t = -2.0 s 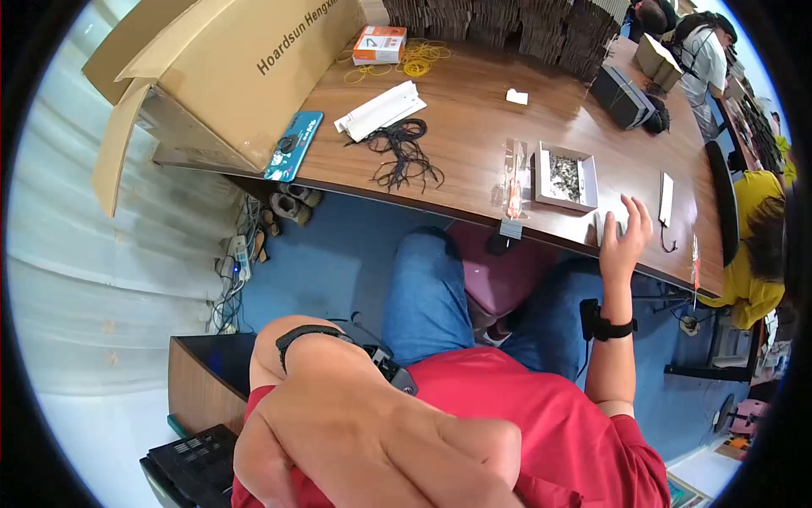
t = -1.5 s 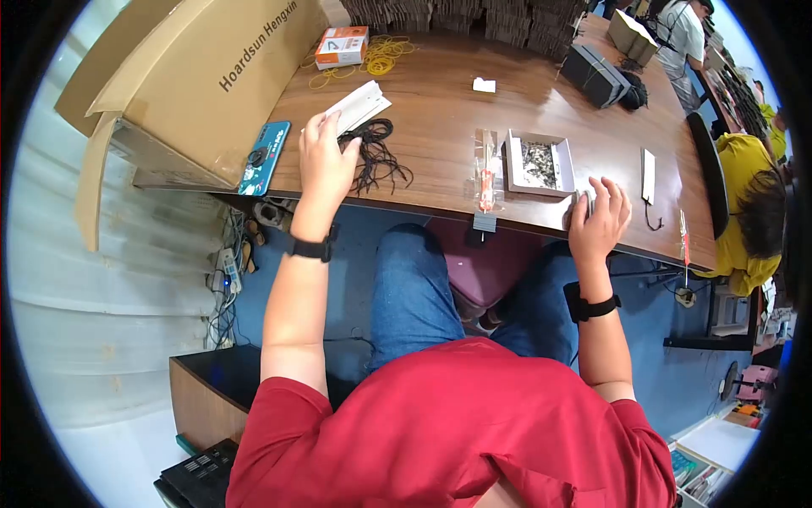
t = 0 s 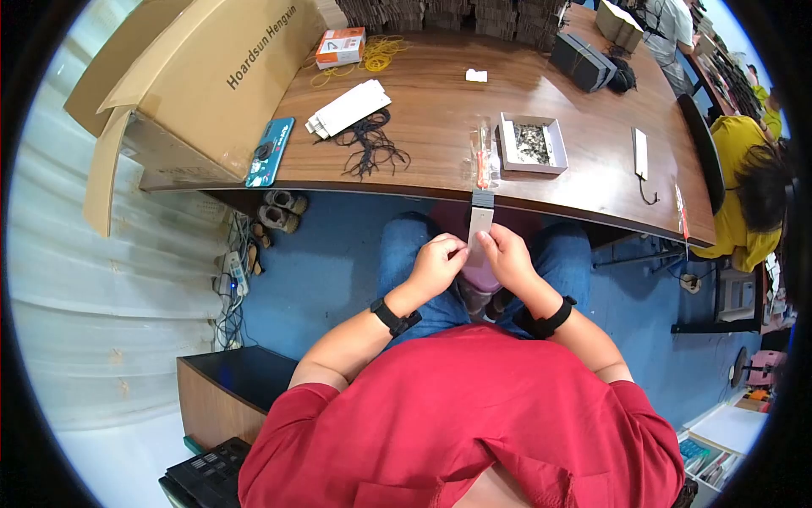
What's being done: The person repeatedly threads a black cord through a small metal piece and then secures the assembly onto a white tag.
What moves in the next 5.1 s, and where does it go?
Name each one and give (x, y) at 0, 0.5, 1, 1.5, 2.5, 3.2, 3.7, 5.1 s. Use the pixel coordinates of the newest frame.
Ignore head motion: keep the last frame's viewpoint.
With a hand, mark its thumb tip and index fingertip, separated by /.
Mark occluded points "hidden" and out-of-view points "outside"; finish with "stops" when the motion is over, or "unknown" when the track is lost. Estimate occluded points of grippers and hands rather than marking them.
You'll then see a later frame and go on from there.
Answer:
black cord: hidden hidden hidden hidden (493, 233) (484, 241) (441, 275) (467, 250)
left hand: (466, 252)/(465, 250) (406, 171)/(400, 168) (464, 236)/(463, 230) (390, 165)/(386, 143) (491, 234)/(494, 235) (478, 241)/(484, 246) (435, 272)/(436, 277) (481, 197)/(486, 200)
right hand: (480, 235)/(486, 243) (475, 258)/(485, 253) (468, 221)/(461, 225) (602, 215)/(591, 220) (547, 148)/(547, 146) (549, 142)/(546, 142) (552, 139)/(548, 134) (475, 259)/(465, 231)

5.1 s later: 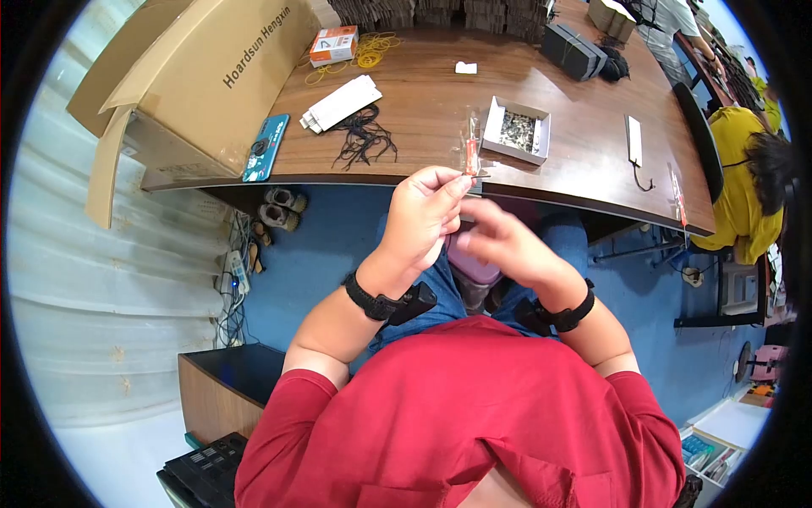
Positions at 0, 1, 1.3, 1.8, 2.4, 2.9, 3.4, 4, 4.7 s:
black cord: (452, 232) (475, 240) (473, 235) (488, 206) (489, 207) (490, 214) (491, 227) (483, 235) (485, 236)
left hand: (463, 179)/(468, 182) (428, 184)/(428, 186) (473, 199)/(478, 200) (484, 209)/(483, 210) (479, 210)/(477, 211) (487, 216)/(488, 214) (484, 220)/(489, 224) (486, 240)/(485, 235) (486, 240)/(489, 238)
right hand: (461, 243)/(450, 215) (513, 247)/(505, 238) (489, 217)/(486, 184) (502, 207)/(495, 197) (502, 216)/(504, 204) (515, 212)/(519, 206) (498, 244)/(500, 239) (498, 244)/(499, 241) (499, 235)/(500, 244)

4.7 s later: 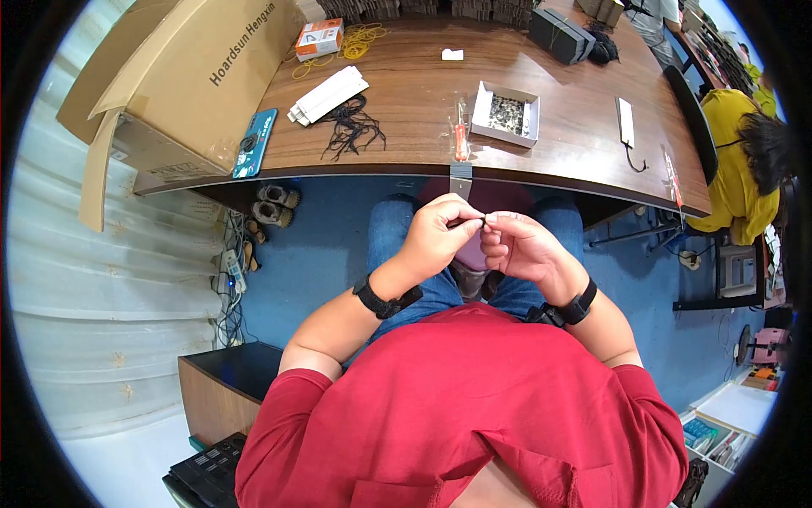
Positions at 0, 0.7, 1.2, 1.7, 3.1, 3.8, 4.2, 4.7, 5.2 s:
black cord: (477, 220) (472, 212) (483, 203) (460, 243) (480, 205) (464, 224) (459, 215) (456, 213) (459, 207)
left hand: (478, 224)/(481, 221) (478, 214)/(475, 209) (474, 202)/(475, 202) (473, 197)/(480, 197) (479, 208)/(482, 207) (461, 224)/(460, 226) (452, 213)/(451, 214) (451, 222)/(446, 218) (453, 193)/(451, 194)
right hand: (491, 218)/(492, 227) (482, 220)/(487, 212) (493, 207)/(496, 200) (495, 206)/(495, 196) (491, 211)/(493, 202) (489, 231)/(482, 203) (467, 224)/(472, 222) (465, 210)/(467, 210) (460, 204)/(461, 214)

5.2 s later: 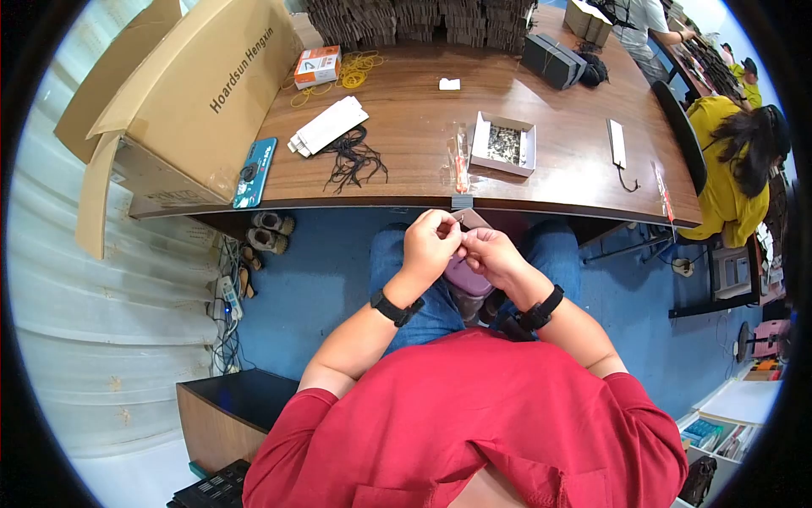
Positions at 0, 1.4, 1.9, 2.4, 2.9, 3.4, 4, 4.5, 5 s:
white paper tag: (472, 220) (456, 222) (452, 229) (449, 250) (442, 255) (472, 245) (469, 257) (460, 291) (481, 265)
black cord: (461, 237) (460, 227) (460, 225) (452, 246) (453, 243) (462, 246) (466, 253) (491, 261) (516, 252)
left hand: (455, 224)/(453, 225) (458, 237)/(460, 239) (455, 240)/(457, 242) (445, 256)/(448, 259) (424, 260)/(428, 269) (447, 251)/(454, 258) (448, 250)/(457, 244) (483, 270)/(491, 268) (493, 259)/(490, 228)
right hand: (462, 234)/(463, 244) (471, 227)/(471, 219) (467, 228)/(470, 219) (456, 245)/(459, 234) (481, 213)/(476, 220) (507, 232)/(482, 210) (476, 249)/(478, 246) (501, 238)/(503, 237) (552, 211)/(544, 211)

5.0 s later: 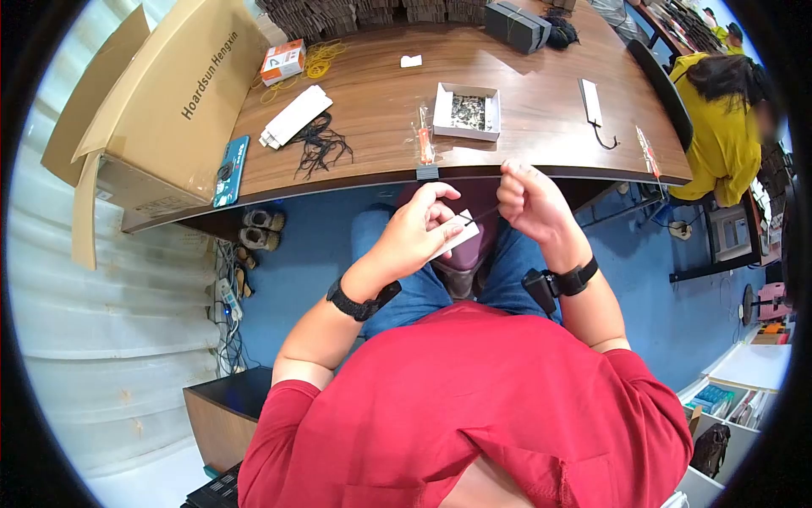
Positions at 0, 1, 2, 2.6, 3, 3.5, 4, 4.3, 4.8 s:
white paper tag: (453, 235) (454, 245) (586, 97) stops
white paper tag: hidden hidden hidden hidden hidden (328, 120) (428, 214) (432, 212) (427, 204)
black cord: (482, 216) (481, 238) (596, 125) (604, 133) stops
left hand: (459, 226)/(454, 195) (463, 239)/(468, 207) (295, 153)/(285, 140) (280, 136)/(278, 121) (274, 131)/(275, 121) (309, 151)/(314, 150) (400, 219)/(397, 208) (346, 168)/(338, 164) (389, 187)/(384, 185)
right hand: (516, 170)/(508, 171) (482, 249)/(479, 228) (598, 121)/(631, 113) (601, 131)/(624, 119) (602, 142)/(622, 124) (465, 193)/(457, 173) (429, 208)/(434, 212) (431, 207)/(441, 216) (400, 185)/(398, 198)

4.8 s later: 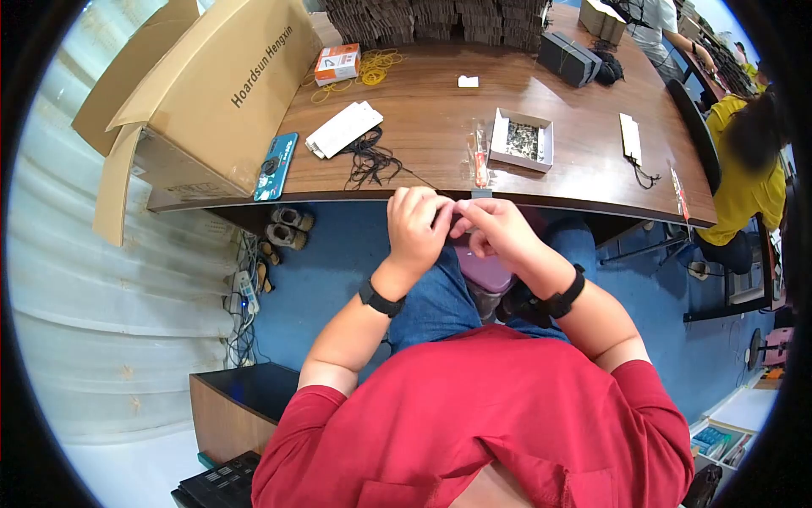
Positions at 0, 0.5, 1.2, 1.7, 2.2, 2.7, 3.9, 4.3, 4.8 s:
black cord: (419, 178) (495, 260) (506, 252) (485, 231) (478, 223) (479, 215) (485, 220) (480, 226) (462, 270)
left hand: (449, 206)/(445, 204) (486, 266)/(497, 239) (499, 249)/(501, 251) (482, 228)/(483, 231) (477, 224)/(478, 227) (477, 219)/(477, 218) (483, 223)/(487, 217) (477, 222)/(479, 224) (458, 212)/(463, 215)
right hand: (461, 206)/(456, 218) (490, 269)/(489, 274) (550, 140)/(546, 137) (534, 146)/(534, 149) (529, 141)/(528, 141) (531, 137)/(532, 137) (494, 222)/(486, 191) (491, 219)/(493, 220) (469, 277)/(467, 282)

